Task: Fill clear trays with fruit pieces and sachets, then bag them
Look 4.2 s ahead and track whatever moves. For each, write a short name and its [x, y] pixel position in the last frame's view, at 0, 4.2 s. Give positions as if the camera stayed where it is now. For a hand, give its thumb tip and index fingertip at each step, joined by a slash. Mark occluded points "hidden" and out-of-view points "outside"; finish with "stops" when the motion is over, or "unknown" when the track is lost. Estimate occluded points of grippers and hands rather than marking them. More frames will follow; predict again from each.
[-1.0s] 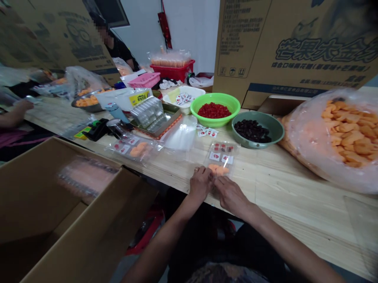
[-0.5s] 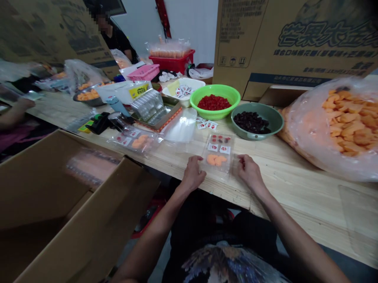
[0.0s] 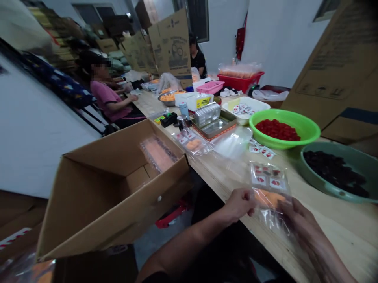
bagged tray of fruit pieces and sachets: [269, 190] [135, 134]
bagged tray of fruit pieces and sachets: [190, 141] [126, 119]
left hand: [259, 205]/[256, 205] [125, 138]/[115, 123]
right hand: [279, 201]/[278, 198] [166, 139]/[159, 120]

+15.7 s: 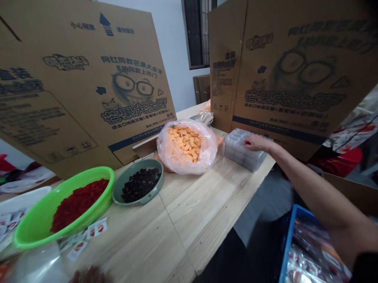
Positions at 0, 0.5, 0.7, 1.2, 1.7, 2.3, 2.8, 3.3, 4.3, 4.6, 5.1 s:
clear plastic tray: hidden hidden hidden [185, 189] [137, 255] [140, 268] [155, 259] [149, 269] [154, 261] [136, 255] [131, 262]
clear plastic tray: hidden hidden hidden hidden hidden hidden hidden hidden hidden [179, 219] [159, 238]
clear plastic tray: hidden hidden hidden hidden hidden hidden hidden hidden hidden [185, 210] [196, 206]
right hand: [246, 147]/[246, 149] [236, 149]/[239, 149] unknown

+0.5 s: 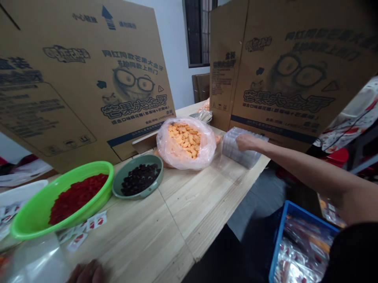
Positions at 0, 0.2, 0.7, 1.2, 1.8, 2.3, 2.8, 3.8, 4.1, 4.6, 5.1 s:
clear plastic tray: hidden hidden [187, 180] [140, 242] [144, 252] [158, 244] [153, 253] [157, 245] [139, 242] [133, 250] [143, 264]
clear plastic tray: hidden hidden hidden hidden hidden hidden hidden hidden [180, 210] [162, 228] [162, 228]
clear plastic tray: hidden hidden hidden hidden hidden hidden hidden hidden [186, 201] [195, 198] [203, 196]

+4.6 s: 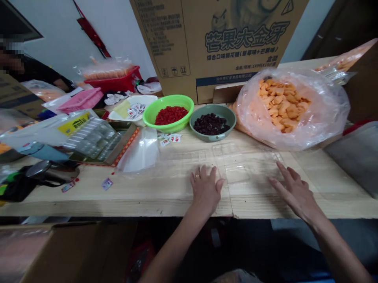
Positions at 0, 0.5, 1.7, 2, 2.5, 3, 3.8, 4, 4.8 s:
clear plastic tray: [192, 167] [195, 180] [184, 175] stops
handful of orange fruit pieces: hidden hidden hidden hidden hidden hidden [216, 168] [212, 178] [198, 189]
orange fruit piece: hidden hidden hidden hidden hidden hidden [169, 170] [175, 187] [184, 191]
left hand: [220, 180]/[215, 168] [223, 197]/[218, 186] unknown

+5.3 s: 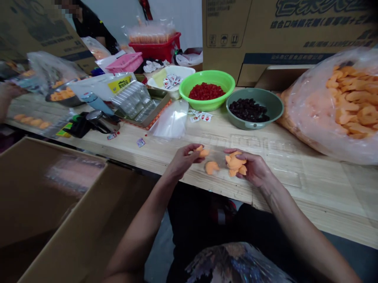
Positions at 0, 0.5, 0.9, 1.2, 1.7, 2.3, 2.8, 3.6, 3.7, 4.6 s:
handful of orange fruit pieces: [236, 164] [225, 169] [224, 166] [231, 162] [284, 158] [278, 164] [273, 161] [273, 167] [272, 167] [256, 167]
orange fruit piece: [202, 151] [202, 163] [199, 159] [197, 156] stops
orange fruit piece: hidden hidden hidden hidden [248, 151] [259, 166] [257, 163] [261, 164] stops
orange fruit piece: hidden hidden hidden hidden hidden hidden hidden [247, 151] [247, 155] [244, 161]
left hand: [205, 151]/[204, 148] [199, 161]/[205, 157] [204, 168]/[210, 166] [222, 161]/[219, 152] [244, 156]/[242, 149] [255, 168]/[261, 169] [251, 168]/[249, 163] [243, 153]/[248, 150] [239, 155]/[244, 155] [236, 167]/[245, 165]
right hand: [236, 158]/[226, 152] [224, 166]/[219, 161] [223, 165]/[220, 159] [230, 162]/[227, 154] [278, 157]/[273, 149] [274, 162]/[272, 158] [270, 160]/[270, 157] [269, 158]/[267, 152] [269, 159]/[266, 155] [262, 170]/[251, 166]

